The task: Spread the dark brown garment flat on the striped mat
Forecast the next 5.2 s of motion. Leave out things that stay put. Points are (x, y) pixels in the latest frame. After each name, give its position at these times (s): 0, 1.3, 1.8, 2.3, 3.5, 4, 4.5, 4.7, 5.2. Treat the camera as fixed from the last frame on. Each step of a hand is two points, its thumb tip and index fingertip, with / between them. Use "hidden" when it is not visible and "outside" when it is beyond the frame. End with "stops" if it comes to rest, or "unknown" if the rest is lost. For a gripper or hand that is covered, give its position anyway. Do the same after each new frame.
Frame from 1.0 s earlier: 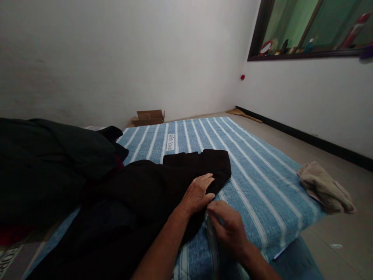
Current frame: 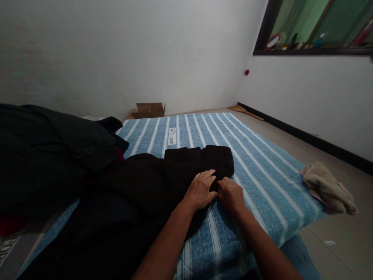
dark brown jacket: (140, 201) (140, 201) (140, 201) (140, 201) (141, 212) (148, 216) (157, 211) (159, 213) (167, 190)
left hand: (215, 194)/(218, 179) (216, 195)/(218, 179) (218, 196)/(218, 182) (218, 194)/(219, 185) (216, 191)/(218, 187) (181, 183)/(183, 178) (146, 178)/(161, 158) (147, 181)/(162, 168) (152, 144)/(160, 140)

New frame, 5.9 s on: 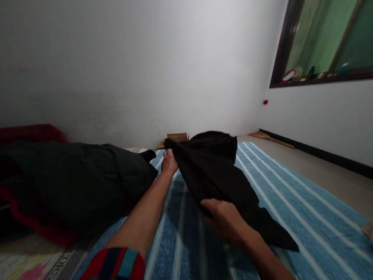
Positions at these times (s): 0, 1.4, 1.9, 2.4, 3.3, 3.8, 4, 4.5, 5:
dark brown jacket: (219, 180) (200, 199) (204, 197) (207, 184) (210, 186) (210, 188) (211, 187) (205, 190) (205, 196)
left hand: (176, 158)/(176, 153) (172, 186)/(176, 193) (181, 182)/(179, 183) unknown
right hand: (208, 218)/(204, 213) (210, 186)/(212, 184) (218, 174)/(218, 175) (240, 156)/(240, 160) (250, 172)/(250, 171) (260, 175)/(260, 176) (250, 189)/(251, 189) (251, 188)/(251, 184) (242, 213)/(235, 204)

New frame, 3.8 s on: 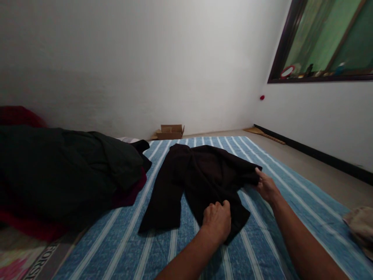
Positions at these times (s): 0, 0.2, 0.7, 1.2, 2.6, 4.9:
dark brown jacket: (205, 180) (206, 180) (201, 182) (200, 188) (193, 198) (199, 173)
left hand: (228, 219)/(226, 208) (223, 219)/(225, 209) (179, 206)/(176, 206) (170, 210)/(164, 207) (135, 211)/(134, 201) (136, 194)/(141, 187)
right hand: (255, 169)/(254, 169) (244, 182)/(245, 182) (246, 181)/(245, 178) (235, 204)/(229, 196) (231, 245)/(221, 214) (211, 204)/(206, 208)

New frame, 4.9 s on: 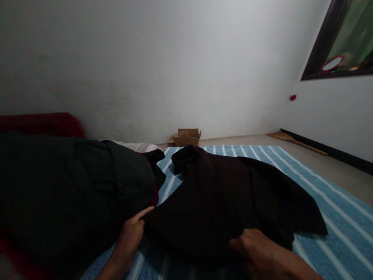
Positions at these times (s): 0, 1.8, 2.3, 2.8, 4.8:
dark brown jacket: (227, 201) (229, 237) (239, 243) (237, 218) (231, 211)
left hand: (146, 221)/(154, 208) outside unknown
right hand: (249, 260)/(240, 264) (317, 241)/(306, 237) outside (311, 202)/(311, 206) (286, 200)/(283, 192)

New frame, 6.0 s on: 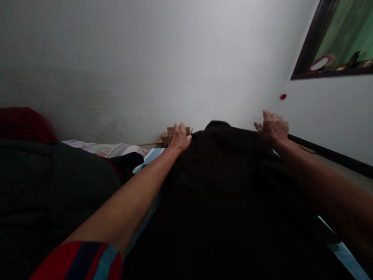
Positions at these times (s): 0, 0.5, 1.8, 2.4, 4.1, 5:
dark brown jacket: (224, 206) (219, 208) (238, 251) (230, 250) (245, 207) (241, 210)
left hand: (190, 136)/(184, 124) (170, 194)/(175, 181) outside outside (230, 214)/(225, 205) (231, 215)/(227, 205)
right hand: (256, 124)/(263, 114) (255, 199)/(252, 196) outside outside unknown

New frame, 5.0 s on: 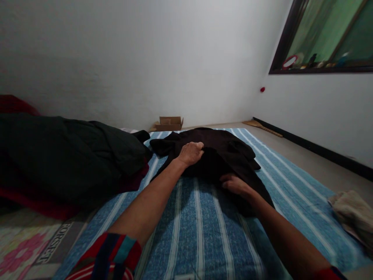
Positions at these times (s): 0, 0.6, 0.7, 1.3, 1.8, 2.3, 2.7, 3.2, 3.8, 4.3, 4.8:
dark brown jacket: (210, 156) (210, 157) (211, 156) (211, 158) (211, 159) (211, 160) (212, 164) (208, 171) stops
left hand: (202, 152)/(201, 150) (203, 154)/(202, 153) (203, 155)/(202, 154) (204, 158)/(203, 156) (203, 160)/(203, 158) (203, 161)/(203, 160) (203, 181)/(202, 180) (193, 219)/(195, 222) (208, 225)/(206, 214) (171, 218)/(177, 210) (135, 216)/(140, 213)
right hand: (225, 187)/(219, 186) (231, 198)/(223, 197) (235, 194)/(225, 192) (228, 210)/(215, 200) (234, 199)/(226, 200) (230, 199)/(222, 195) (224, 210)/(221, 209) (226, 215)/(227, 223) (229, 220)/(230, 220) (275, 210)/(265, 197) (284, 209)/(278, 205)

